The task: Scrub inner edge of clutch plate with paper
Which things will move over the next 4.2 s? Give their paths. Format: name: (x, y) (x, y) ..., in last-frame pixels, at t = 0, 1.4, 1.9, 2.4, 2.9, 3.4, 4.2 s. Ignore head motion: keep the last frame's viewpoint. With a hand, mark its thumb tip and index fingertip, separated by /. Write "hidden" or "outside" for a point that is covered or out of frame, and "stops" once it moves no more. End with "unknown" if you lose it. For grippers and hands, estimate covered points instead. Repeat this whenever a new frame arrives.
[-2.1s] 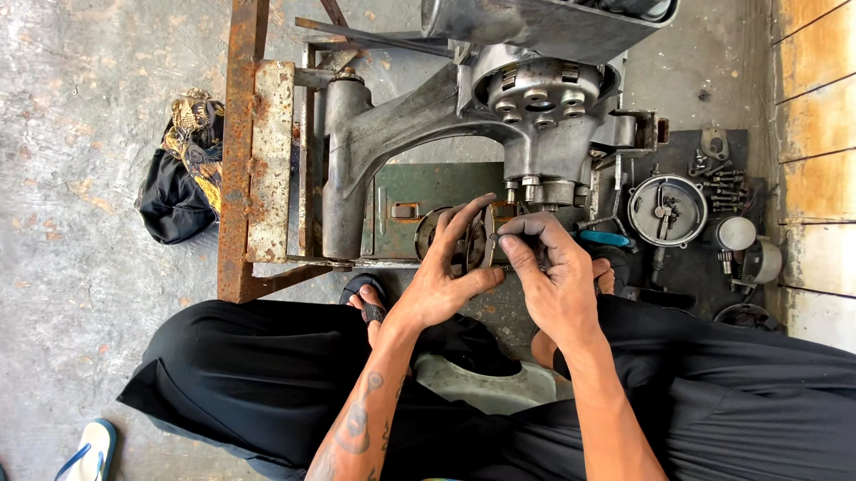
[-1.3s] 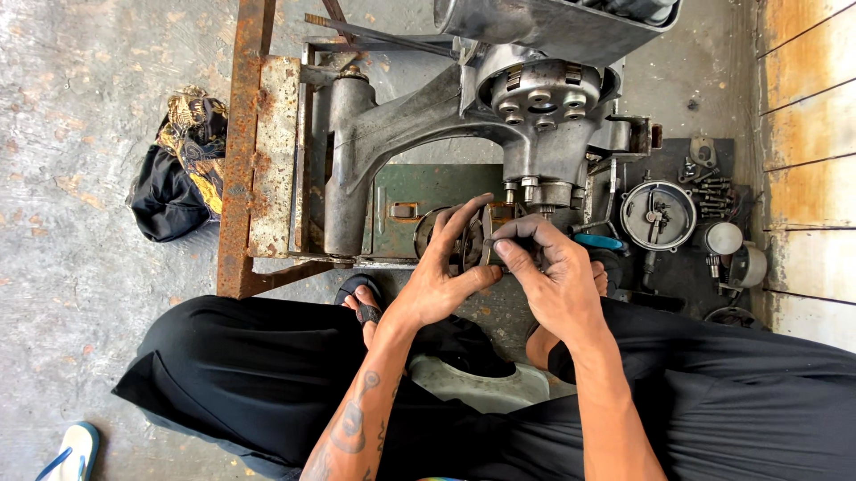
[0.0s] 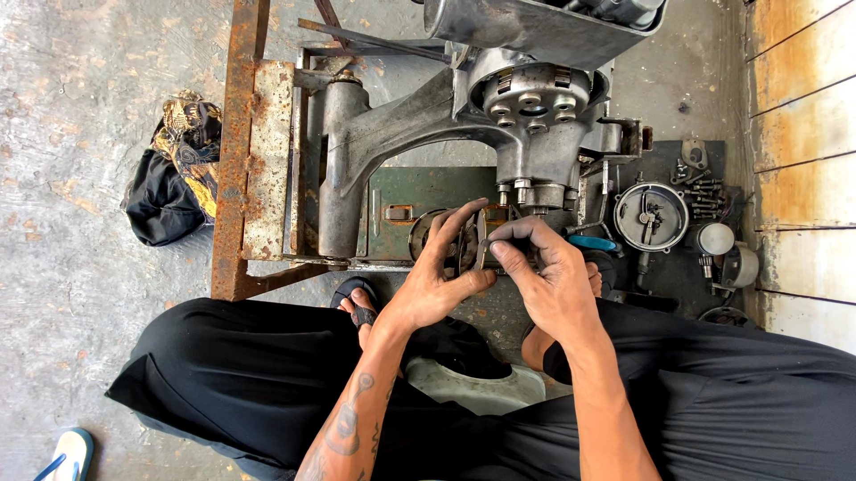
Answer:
metal clutch plate ring: (475, 240) (488, 252) (481, 245) stops
dark folded sandpaper: (496, 249) (516, 253) (511, 244) (498, 254) stops
left hand: (496, 277)/(484, 200) (511, 304)/(502, 202) (506, 293)/(488, 194) (501, 275)/(483, 192) (506, 282)/(490, 195) stops
right hand: (498, 240)/(491, 235) (528, 236)/(516, 234) (519, 248)/(505, 243) (498, 251)/(491, 248) (508, 244)/(503, 238) (506, 243)/(501, 239) (504, 244)/(497, 242)

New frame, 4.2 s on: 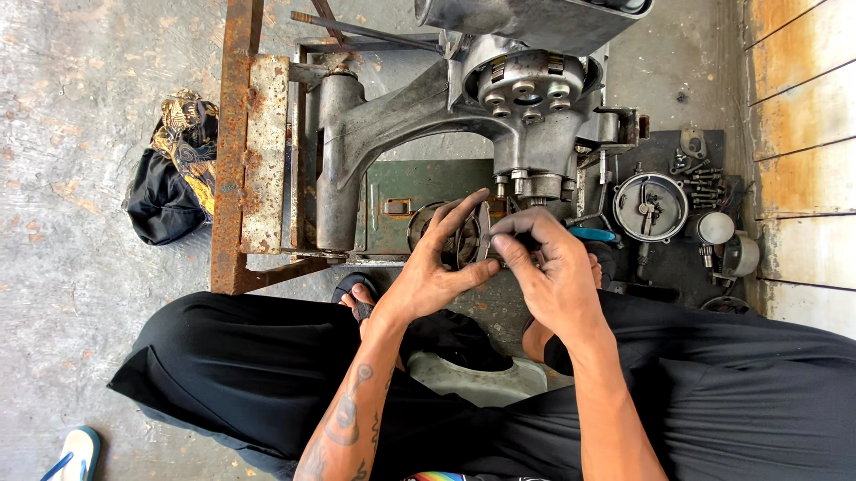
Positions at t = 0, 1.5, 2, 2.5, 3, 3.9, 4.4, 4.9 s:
metal clutch plate ring: (476, 234) (477, 236) (484, 226) (480, 229) (480, 230) (479, 228) (453, 223) (464, 225)
left hand: (502, 268)/(486, 188) (499, 281)/(483, 187) (496, 275)/(484, 182) (497, 264)/(484, 187) (494, 265)/(483, 191) (494, 263)/(482, 188) (484, 264)/(460, 183) (485, 262)/(471, 187)
right hand: (500, 234)/(493, 232) (518, 231)/(503, 217) (505, 247)/(484, 245) (506, 233)/(501, 225) (499, 236)/(493, 230) (509, 229)/(501, 223) (500, 226)/(497, 222) (493, 234)/(490, 230)

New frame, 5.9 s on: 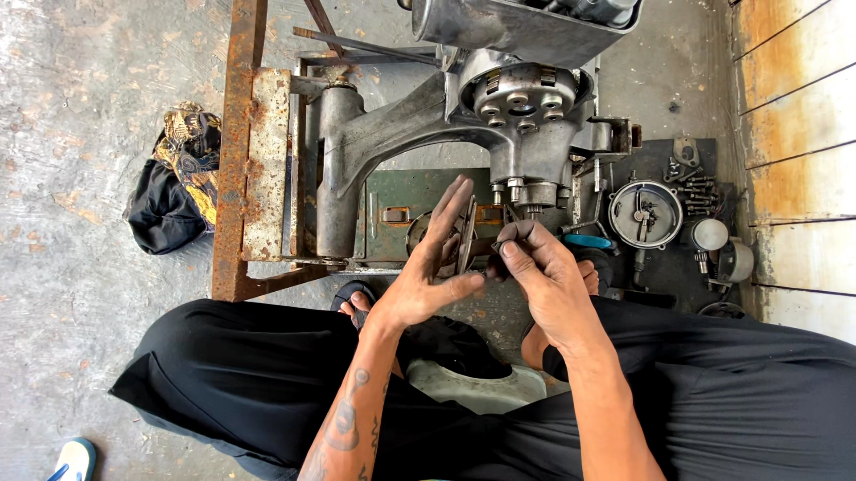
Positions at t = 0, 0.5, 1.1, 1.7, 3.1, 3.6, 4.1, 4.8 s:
metal clutch plate ring: (465, 235) (470, 239) (474, 241) (472, 241) (474, 240) (471, 239) (467, 242) (483, 260)
left hand: (489, 286)/(472, 185) (492, 275)/(477, 192) (497, 279)/(483, 198) (496, 278)/(480, 196) (498, 281)/(482, 193) (494, 276)/(481, 196) (490, 269)/(480, 199) (497, 303)/(500, 211)
right hand: (509, 242)/(502, 239) (508, 245)/(501, 245) (495, 245)/(488, 244) (492, 248)/(484, 250) (509, 242)/(500, 237) (495, 244)/(491, 241) (489, 252)/(481, 250) (520, 224)/(521, 219)

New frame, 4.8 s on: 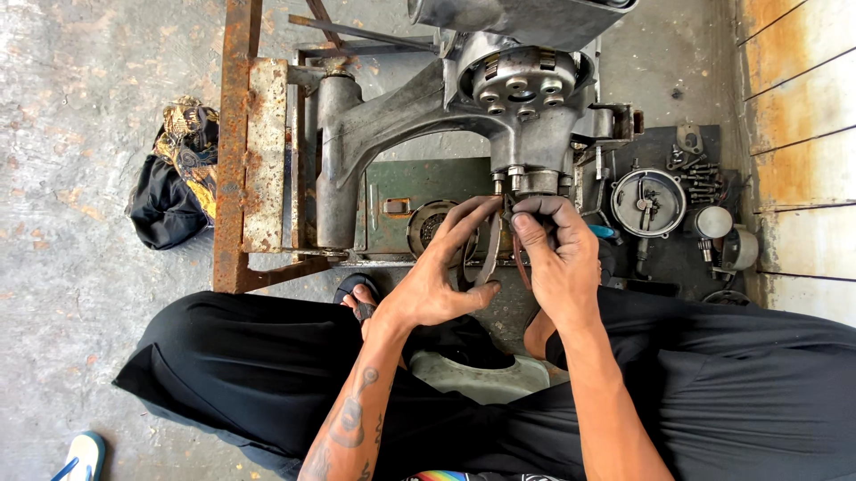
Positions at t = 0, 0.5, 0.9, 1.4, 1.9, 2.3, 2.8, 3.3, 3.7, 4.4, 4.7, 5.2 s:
metal clutch plate ring: (483, 250) (487, 249) (483, 246) (491, 234) (475, 240) (478, 242) (480, 236) stops
dark folded sandpaper: (515, 238) (516, 237) (515, 235) (509, 228) (506, 231) (510, 233) (509, 234) (516, 247) (504, 238) stops
left hand: (497, 292)/(500, 200) (500, 294)/(504, 203) (499, 291)/(500, 199) (503, 293)/(481, 179) (493, 293)/(482, 189) (492, 294)/(485, 185) (498, 294)/(481, 186) (491, 274)/(475, 185) (493, 265)/(477, 182) (489, 262)/(480, 188) (495, 268)/(486, 190) (494, 272)/(483, 194)
right hand: (520, 213)/(520, 208) (518, 214)/(513, 213) (524, 208)/(519, 200) (507, 241)/(484, 234) (501, 248)/(480, 249) (506, 254)/(482, 247) (499, 255)/(473, 246) (518, 233)/(505, 211) (500, 232)/(496, 218) (495, 229)/(491, 223) (491, 235)/(489, 229) (498, 233)/(495, 227)

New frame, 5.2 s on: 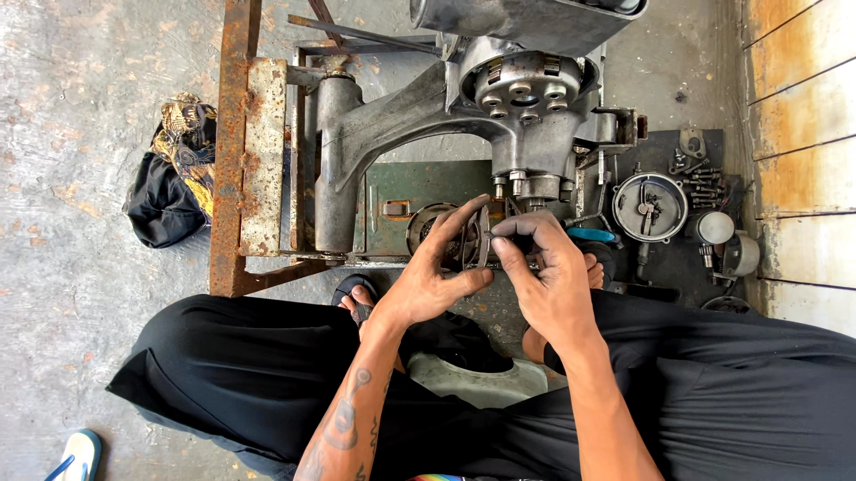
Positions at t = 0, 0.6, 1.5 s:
dark folded sandpaper: (499, 242) (497, 246) (517, 242)
right hand: (498, 238)/(495, 232) (493, 243)/(489, 238) (525, 221)/(521, 204)

